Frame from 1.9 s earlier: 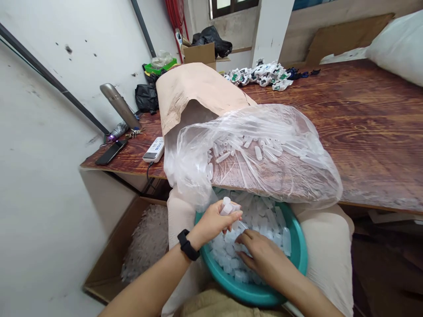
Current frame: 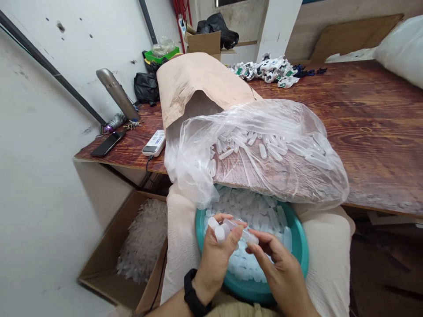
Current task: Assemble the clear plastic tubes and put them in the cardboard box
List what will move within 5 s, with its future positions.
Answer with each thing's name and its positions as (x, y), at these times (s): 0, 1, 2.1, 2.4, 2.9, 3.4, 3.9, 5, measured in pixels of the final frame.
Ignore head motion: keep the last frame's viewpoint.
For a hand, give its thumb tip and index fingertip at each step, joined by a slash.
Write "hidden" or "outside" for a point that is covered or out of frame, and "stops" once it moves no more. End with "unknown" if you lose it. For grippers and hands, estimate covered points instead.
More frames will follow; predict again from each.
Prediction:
bunch of clear plastic tubes: (219, 230) (217, 232) (224, 235) (223, 233) (228, 230) (235, 229) (240, 229) (244, 263)
clear plastic tube: (243, 232) (244, 236) (246, 241) (245, 238) (247, 234) hidden hidden hidden
left hand: (241, 226)/(230, 220) (241, 231)/(230, 225) (247, 235)/(236, 227) (246, 233)/(237, 226) (251, 231)/(244, 223) (239, 229)/(247, 227) (255, 240)/(250, 232) (251, 270)/(254, 258)
right hand: (252, 241)/(247, 236) (256, 251)/(254, 247) (260, 247)/(254, 262) (254, 248)/(248, 251) (256, 245)/(250, 255) (251, 263)/(239, 260) (265, 238)/(256, 226) (266, 269)/(266, 264)

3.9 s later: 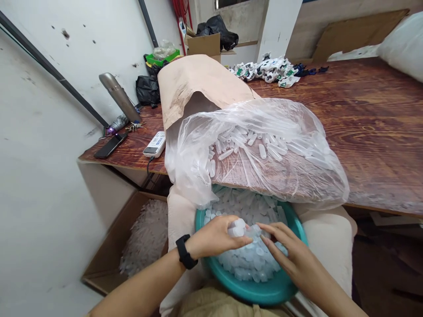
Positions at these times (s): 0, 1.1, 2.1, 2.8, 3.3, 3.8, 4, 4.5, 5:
bunch of clear plastic tubes: (239, 229) (242, 263) (227, 272) hidden hidden hidden hidden hidden hidden
left hand: (253, 240)/(248, 232) (249, 270)/(252, 257) (230, 261)/(236, 257) (156, 215)/(156, 203) (232, 226)/(231, 220) (256, 241)/(250, 229) (246, 243)/(245, 231) (233, 243)/(239, 235) (229, 215)/(224, 213)
right hand: (264, 238)/(254, 226) (264, 269)/(264, 264) (242, 263)/(246, 272) (219, 206)/(220, 202) (254, 255)/(249, 250) (251, 269)/(239, 267) (250, 271)/(239, 267) (248, 273)/(239, 268) (245, 241)/(238, 235)

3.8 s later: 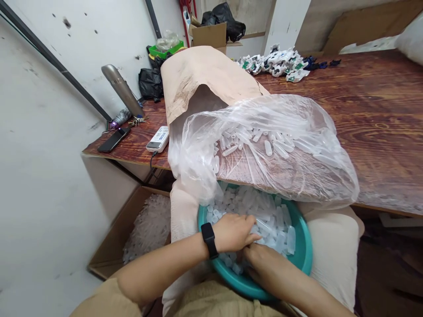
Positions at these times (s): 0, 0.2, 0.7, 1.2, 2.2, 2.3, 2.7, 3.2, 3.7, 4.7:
bunch of clear plastic tubes: hidden hidden hidden (231, 220) (247, 237) (249, 239) (247, 233) (244, 236) (241, 238) (251, 251)
left hand: (259, 238)/(253, 226) (248, 239)/(248, 227) (236, 239)/(242, 232) (233, 212)/(227, 209) (247, 234)/(239, 227) (248, 235)/(240, 228) (249, 228)/(246, 223) (253, 237)/(255, 231) (244, 244)/(244, 233) (250, 253)/(251, 247)
right hand: (253, 265)/(240, 263) (252, 267)/(241, 263) (250, 269)/(241, 264) (248, 238)/(241, 231) (261, 246)/(253, 253) (259, 249)/(253, 250) (255, 249)/(243, 259) (251, 268)/(240, 264) (259, 242)/(248, 221) (259, 263)/(251, 245)

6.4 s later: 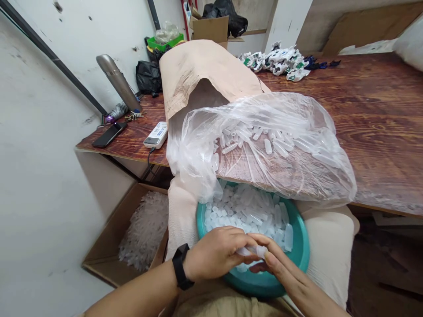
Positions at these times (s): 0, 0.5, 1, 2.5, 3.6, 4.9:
bunch of clear plastic tubes: (251, 252) (247, 238) (243, 226) (254, 256) (254, 218) (225, 215)
left hand: (258, 260)/(257, 255) (251, 226)/(251, 218) (251, 231)/(253, 218) (248, 258)/(256, 250) (246, 222)/(255, 215) (237, 213)/(228, 209)
right hand: (267, 248)/(248, 237) (246, 268)/(235, 253) (254, 261)/(235, 254) (268, 262)/(265, 255) (258, 236)/(259, 242) (257, 235)/(252, 224)

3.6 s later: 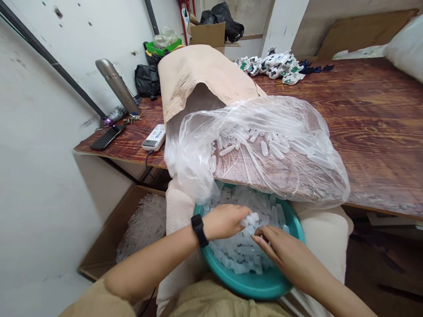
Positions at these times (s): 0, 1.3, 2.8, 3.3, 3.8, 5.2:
bunch of clear plastic tubes: (251, 220) (221, 217) hidden hidden (218, 219) (253, 245)
left hand: (243, 224)/(252, 217) (233, 215)/(225, 211) unknown
right hand: (255, 238)/(256, 244) (253, 236)/(248, 226) unknown

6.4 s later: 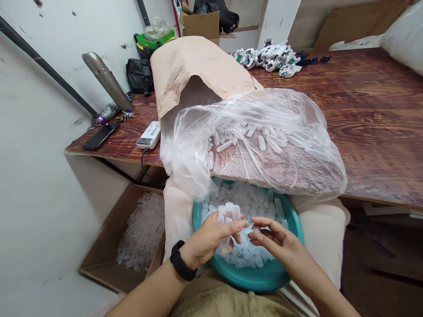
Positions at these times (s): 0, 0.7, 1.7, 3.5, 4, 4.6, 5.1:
bunch of clear plastic tubes: (229, 220) (225, 220) (232, 230) hidden hidden hidden hidden
clear plastic tube: hidden hidden hidden hidden hidden (236, 216) (241, 240)
left hand: (247, 222)/(245, 220) (241, 215)/(233, 211) (250, 229)/(242, 221) (140, 205)/(128, 205) (230, 213)/(239, 212) (241, 220)/(239, 212) (244, 250)/(244, 236)
right hand: (256, 229)/(249, 221) (251, 236)/(246, 225) (259, 236)/(255, 252) (242, 245)/(234, 236) (238, 240)/(226, 234) (251, 231)/(247, 224) (253, 247)/(243, 235)

